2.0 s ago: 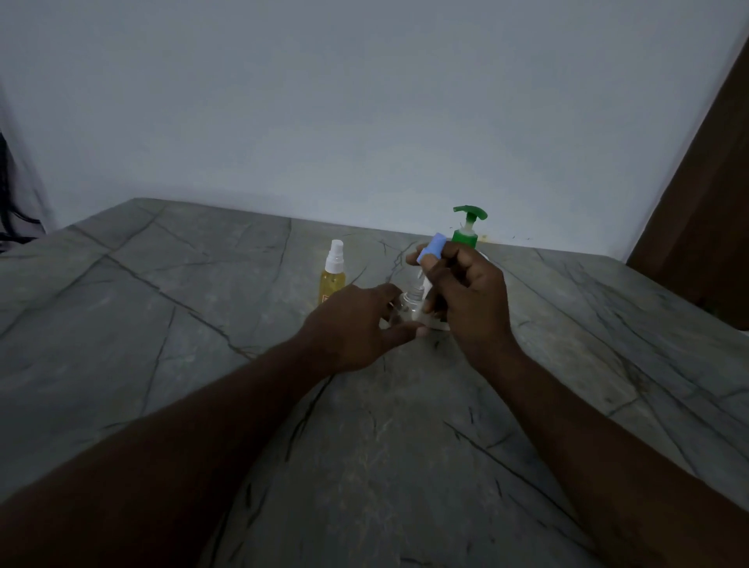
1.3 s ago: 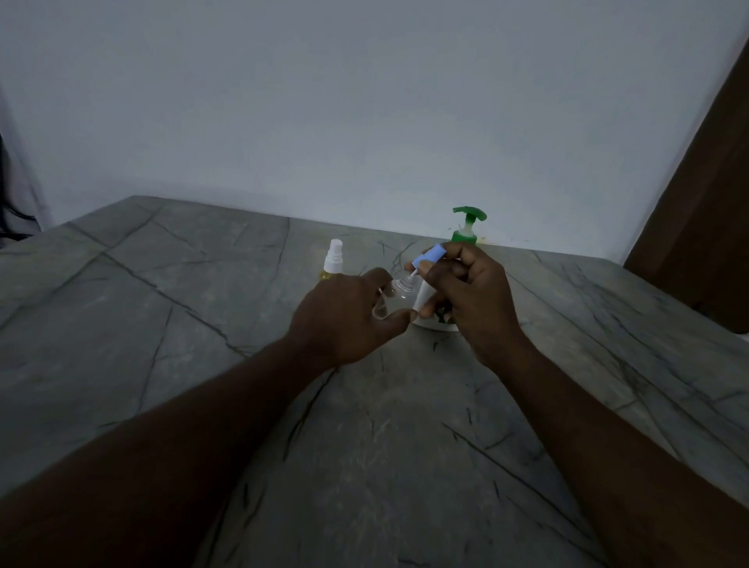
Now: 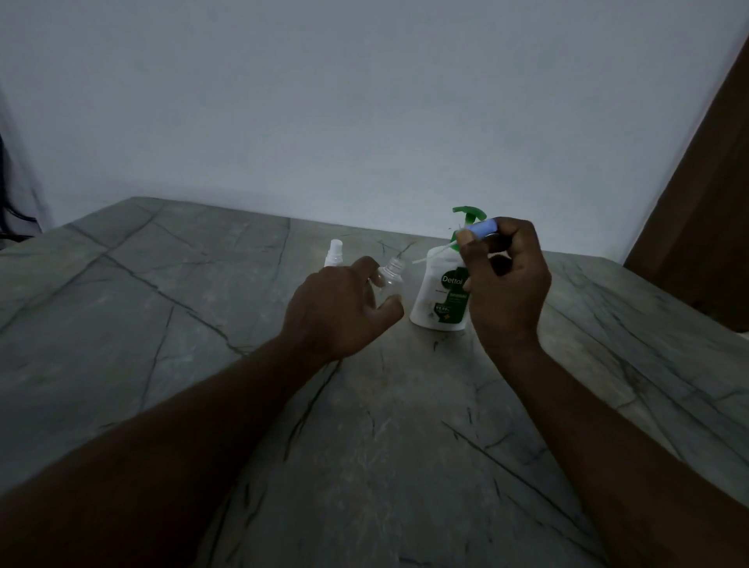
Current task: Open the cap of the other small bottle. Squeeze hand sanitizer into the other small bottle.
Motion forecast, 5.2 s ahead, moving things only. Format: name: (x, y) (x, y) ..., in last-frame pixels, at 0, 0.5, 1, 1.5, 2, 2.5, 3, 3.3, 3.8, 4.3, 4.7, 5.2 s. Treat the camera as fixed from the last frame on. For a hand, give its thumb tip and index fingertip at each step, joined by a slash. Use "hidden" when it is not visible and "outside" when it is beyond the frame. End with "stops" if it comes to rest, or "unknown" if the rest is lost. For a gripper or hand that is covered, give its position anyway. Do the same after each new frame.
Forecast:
small clear plastic bottle: (385, 287) (388, 290) (399, 285) (425, 242) (422, 225) (421, 229) (418, 237) (421, 224) (423, 233) (418, 236) (423, 231) (423, 232)
blue spray cap with tube: (480, 231) (407, 310) (402, 317) stops
left hand: (400, 289)/(382, 276) (409, 296)/(384, 284) (419, 292)/(390, 264) (442, 240)/(410, 226) (435, 219)/(422, 214) (406, 204)/(423, 227) (413, 228)/(428, 239) (410, 210)/(429, 229) (410, 214)/(427, 238) (402, 216)/(424, 241) stops
right hand: (469, 233)/(480, 231) (393, 312)/(400, 300) (438, 269)/(440, 280) (492, 152)/(499, 179) (431, 188)/(437, 208) (428, 199)/(457, 209) (425, 199)/(446, 217) (459, 128)/(447, 175) (424, 195)/(440, 211) (424, 194)/(439, 207) (432, 178)/(449, 196) (429, 188)/(445, 201)

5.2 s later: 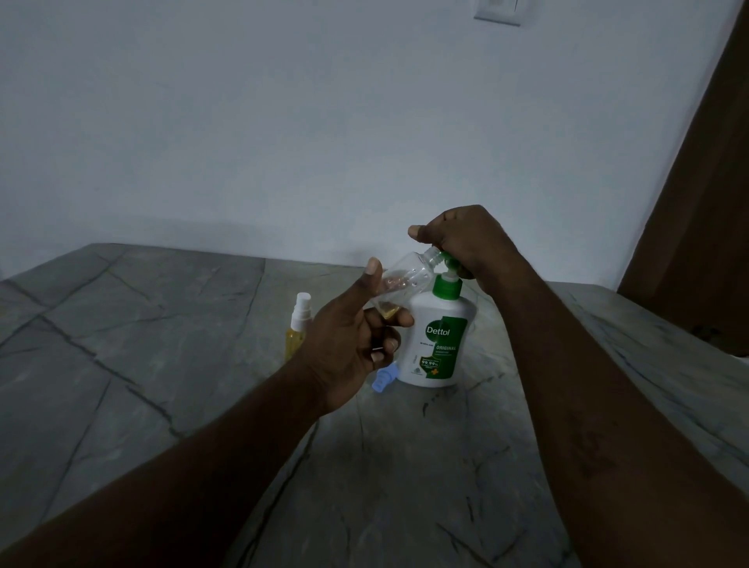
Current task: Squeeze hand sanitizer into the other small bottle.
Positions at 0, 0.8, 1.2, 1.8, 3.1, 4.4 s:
right hand: (408, 228)/(427, 241) (410, 219)/(423, 233) (403, 245)/(414, 254) (412, 221)/(426, 237) (411, 243)/(417, 254) (399, 235)/(411, 258)

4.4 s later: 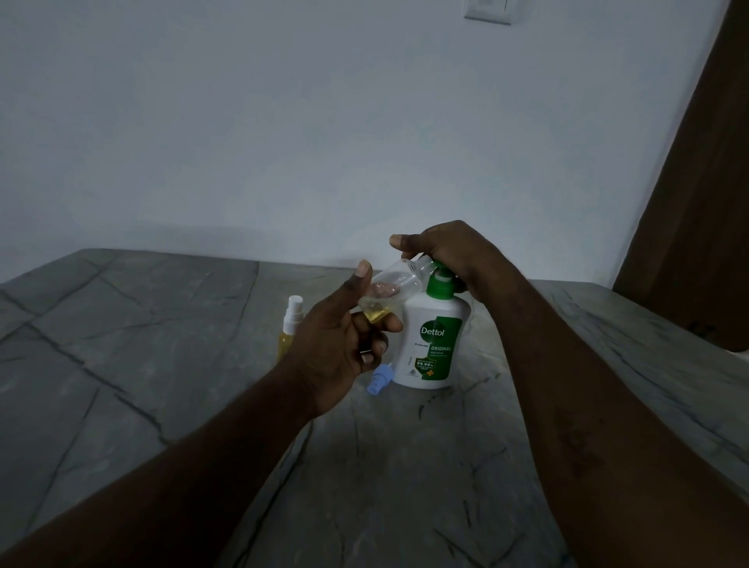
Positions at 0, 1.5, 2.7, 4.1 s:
right hand: (391, 235)/(404, 258) (398, 220)/(408, 241) (395, 238)/(405, 259) (396, 221)/(403, 241)

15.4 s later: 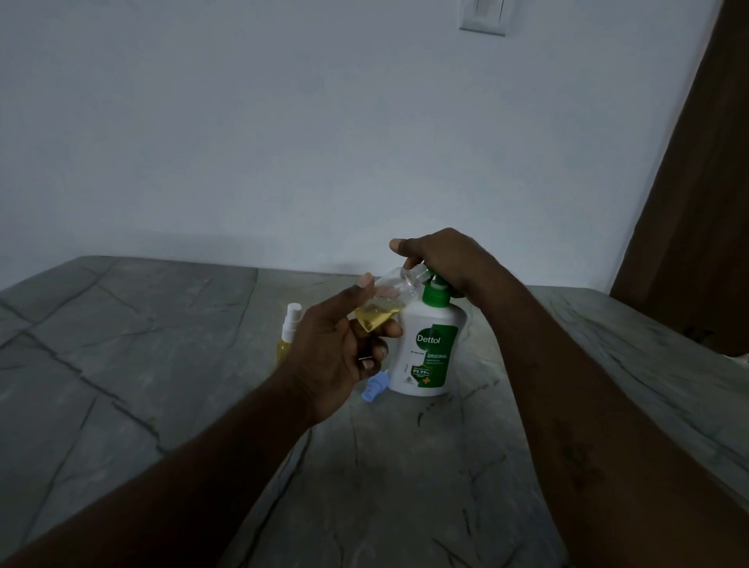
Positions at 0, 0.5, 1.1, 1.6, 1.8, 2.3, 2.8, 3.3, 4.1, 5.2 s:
right hand: (393, 238)/(405, 267) (400, 223)/(409, 256) (395, 236)/(406, 263) (396, 228)/(405, 258) (394, 235)/(406, 262) (396, 232)/(406, 259) (391, 250)/(404, 265) (395, 231)/(405, 253) (397, 228)/(406, 255) (390, 245)/(403, 265)

